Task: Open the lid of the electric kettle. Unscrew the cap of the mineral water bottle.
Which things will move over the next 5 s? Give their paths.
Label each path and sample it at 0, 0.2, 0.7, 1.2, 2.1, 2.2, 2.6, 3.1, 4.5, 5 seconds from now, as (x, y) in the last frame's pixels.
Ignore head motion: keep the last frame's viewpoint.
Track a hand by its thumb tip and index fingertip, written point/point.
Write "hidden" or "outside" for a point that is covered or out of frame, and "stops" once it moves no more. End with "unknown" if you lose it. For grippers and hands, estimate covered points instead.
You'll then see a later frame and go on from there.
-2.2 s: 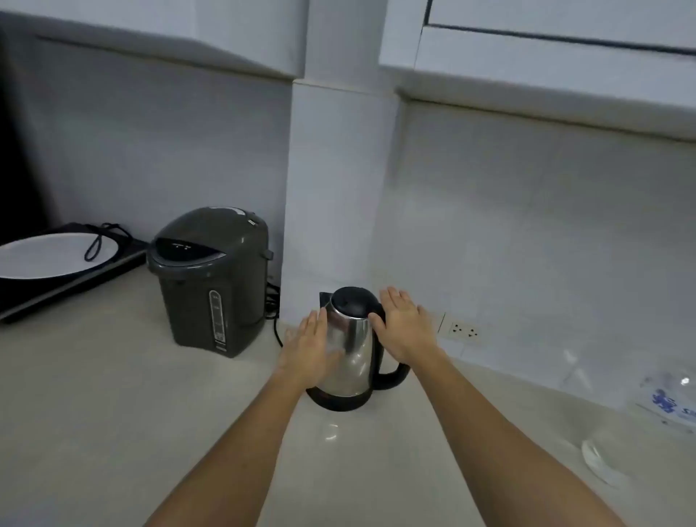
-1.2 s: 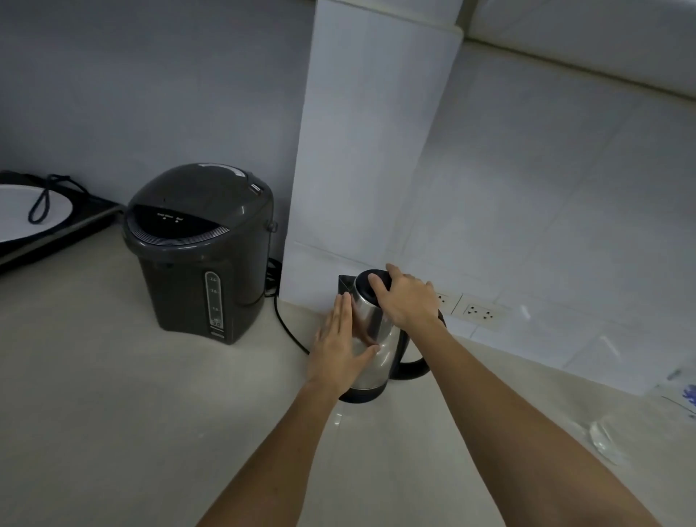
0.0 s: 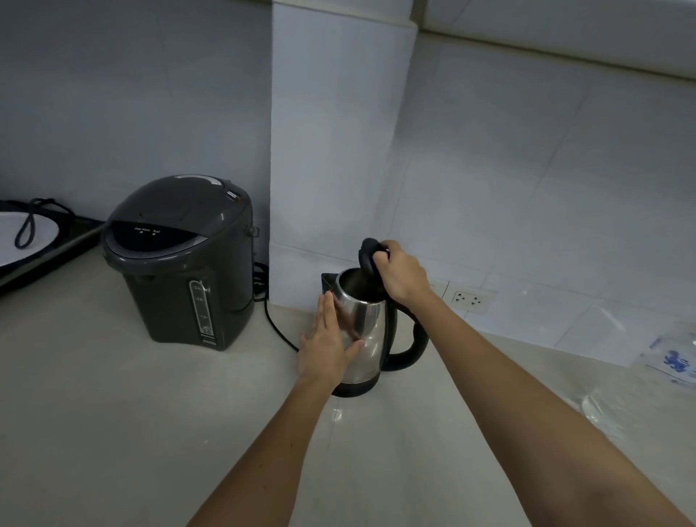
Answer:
stainless steel electric kettle with black lid and handle: (360, 331) (360, 333) (359, 334) (359, 332) (500, 362) (508, 370) (519, 391) (517, 391) (508, 390) (508, 390)
left hand: (365, 339)/(324, 290) (363, 341)/(324, 290) (363, 344)/(326, 290) (364, 344)/(325, 288) (516, 382)/(483, 319) (527, 393)/(492, 330) (542, 415)/(508, 353) (533, 417)/(503, 355) outside/(666, 336) outside/(647, 343)
right hand: (381, 254)/(379, 246) (424, 260)/(413, 245) (436, 300)/(412, 300) (411, 323)/(416, 321) (571, 360)/(571, 354) (579, 370)/(579, 365) (589, 392)/(588, 383) (591, 399)/(591, 386) outside outside

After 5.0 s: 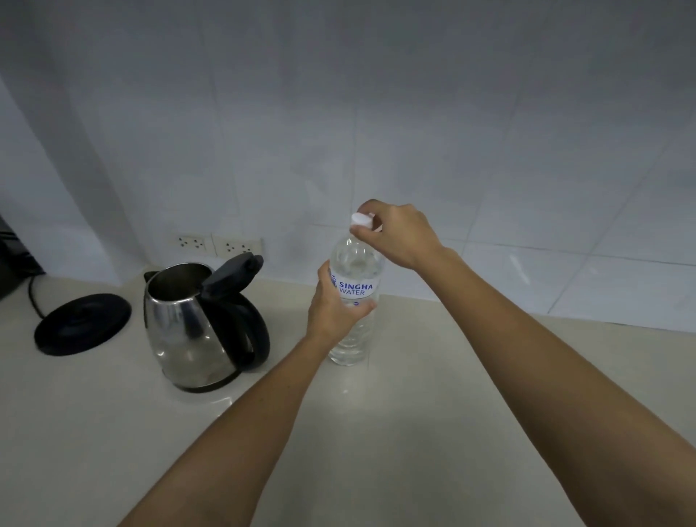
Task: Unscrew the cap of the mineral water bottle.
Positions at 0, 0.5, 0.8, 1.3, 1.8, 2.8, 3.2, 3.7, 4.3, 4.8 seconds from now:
clear plastic Singha water bottle: (353, 293) (356, 311) (335, 339) (227, 422) (192, 428) (196, 430) (194, 428) (225, 411) (221, 411) (211, 408)
small white bottle cap: (362, 219) (369, 239) (339, 249) (195, 334) (131, 352) (114, 356) (107, 356) (79, 353) (293, 449) (328, 502)
left hand: (376, 301)/(335, 264) (371, 325)/(342, 291) (350, 357)/(323, 315) (227, 462)/(213, 385) (194, 470)/(184, 388) (200, 465)/(186, 387) (202, 464)/(189, 385) (203, 465)/(189, 385) (208, 470)/(193, 391) (203, 470)/(196, 396)
right hand: (352, 225)/(356, 216) (348, 246)/(372, 242) (320, 256)/(349, 256) (176, 339)/(220, 337) (112, 355)/(165, 350) (142, 365)/(136, 354) (73, 351)/(150, 299) (112, 347)/(121, 323) (293, 449)/(310, 458) (330, 493)/(339, 502)

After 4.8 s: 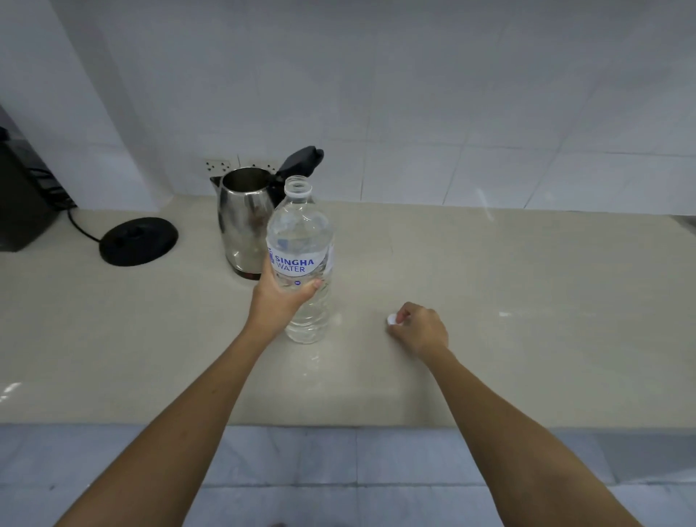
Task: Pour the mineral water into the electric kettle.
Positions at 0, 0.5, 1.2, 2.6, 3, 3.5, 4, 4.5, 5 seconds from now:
clear plastic Singha water bottle: (301, 265) (302, 263) (304, 259) (128, 182) (123, 172) (122, 174) (116, 174) (105, 167) (96, 158)
left hand: (324, 282)/(296, 250) (326, 282)/(299, 246) (347, 278)/(270, 257) (147, 210)/(118, 154) (137, 201)/(126, 144) (131, 200)/(135, 143) (124, 198)/(130, 138) (116, 194)/(119, 131) (109, 186)/(111, 123)
right hand: (390, 319)/(397, 324) (392, 326)/(397, 323) (387, 274)/(384, 269) (274, 186)/(286, 150) (273, 188)/(287, 153) (276, 194)/(289, 156) (278, 197)/(289, 157) stops

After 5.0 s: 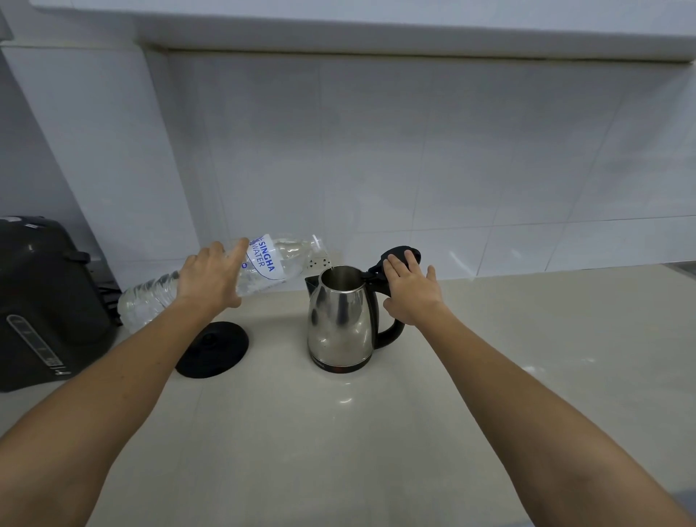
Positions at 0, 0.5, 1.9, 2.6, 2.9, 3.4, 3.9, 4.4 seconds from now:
clear plastic Singha water bottle: (224, 277) (223, 270) (217, 267) (219, 267) (220, 268) (221, 272) (226, 281) (291, 312)
left hand: (234, 301)/(238, 245) (234, 293)/(238, 236) (231, 290)/(234, 232) (233, 289)/(238, 230) (231, 289)/(238, 232) (231, 292)/(239, 235) (236, 301)/(242, 246) (308, 329)/(279, 278)
right hand: (389, 295)/(388, 257) (388, 295)/(388, 256) (387, 294)/(387, 256) (388, 294)/(387, 256) (388, 295)/(387, 256) (388, 296)/(388, 257) (387, 296)/(388, 257) (417, 310)/(410, 268)

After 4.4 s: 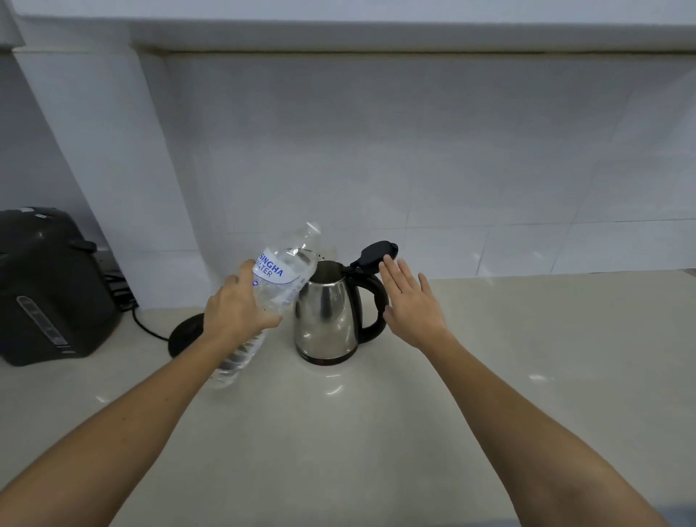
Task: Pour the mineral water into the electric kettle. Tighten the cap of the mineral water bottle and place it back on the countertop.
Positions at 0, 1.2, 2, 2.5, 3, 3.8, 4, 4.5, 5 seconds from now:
clear plastic Singha water bottle: (264, 301) (397, 357) (389, 360) (402, 360) (403, 362) (398, 359) (401, 351) (408, 347) (448, 280)
small white bottle cap: hidden (475, 411) (407, 288) (406, 286) (409, 290) (409, 286) (413, 279) (421, 273) (464, 214)
left hand: (280, 318)/(254, 268) (433, 375)/(371, 337) (423, 397)/(366, 346) (422, 397)/(379, 347) (424, 398)/(377, 348) (403, 433)/(386, 369) (404, 420)/(382, 371) (413, 407)/(393, 365) (448, 332)/(428, 297)
right hand: (391, 304)/(386, 262) (474, 412)/(471, 401) (404, 297)/(400, 283) (396, 294)/(419, 283) (403, 301)/(402, 290) (388, 297)/(405, 287) (400, 293)/(395, 279) (408, 284)/(405, 278) (452, 224)/(450, 221)

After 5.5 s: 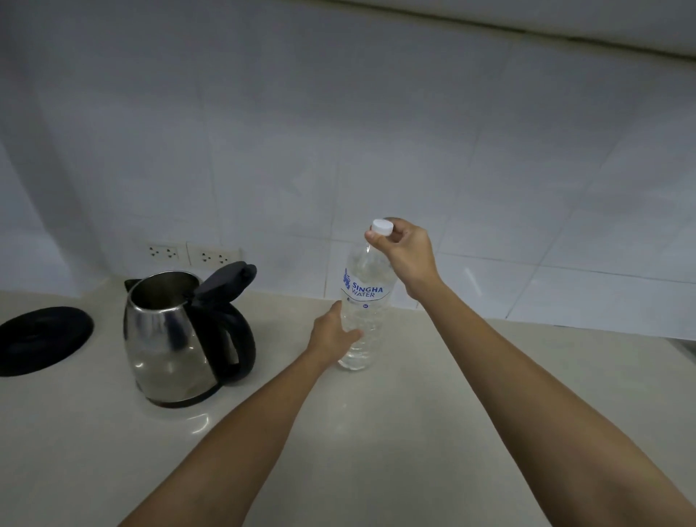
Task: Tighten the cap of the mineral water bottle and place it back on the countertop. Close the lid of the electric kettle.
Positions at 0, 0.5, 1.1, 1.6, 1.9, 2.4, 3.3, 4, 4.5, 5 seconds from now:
stainless steel electric kettle with black lid and handle: (174, 339) (174, 339) (174, 339) (174, 339) (174, 339) (178, 339) (184, 340) (187, 340) (185, 340) (192, 339)
left hand: (361, 333)/(350, 313) (363, 333)/(347, 309) (309, 335)/(302, 296) (128, 364)/(144, 330) (129, 345)/(105, 297) (151, 343)/(138, 303) (145, 359)/(124, 298) stops
right hand: (367, 233)/(372, 227) (368, 243)/(375, 234) (360, 271)/(386, 239) (240, 294)/(262, 279) (207, 294)/(239, 274) (216, 294)/(212, 286) (116, 292)/(147, 267) (157, 275)/(176, 281) (142, 277)/(181, 264) (220, 340)/(247, 310)

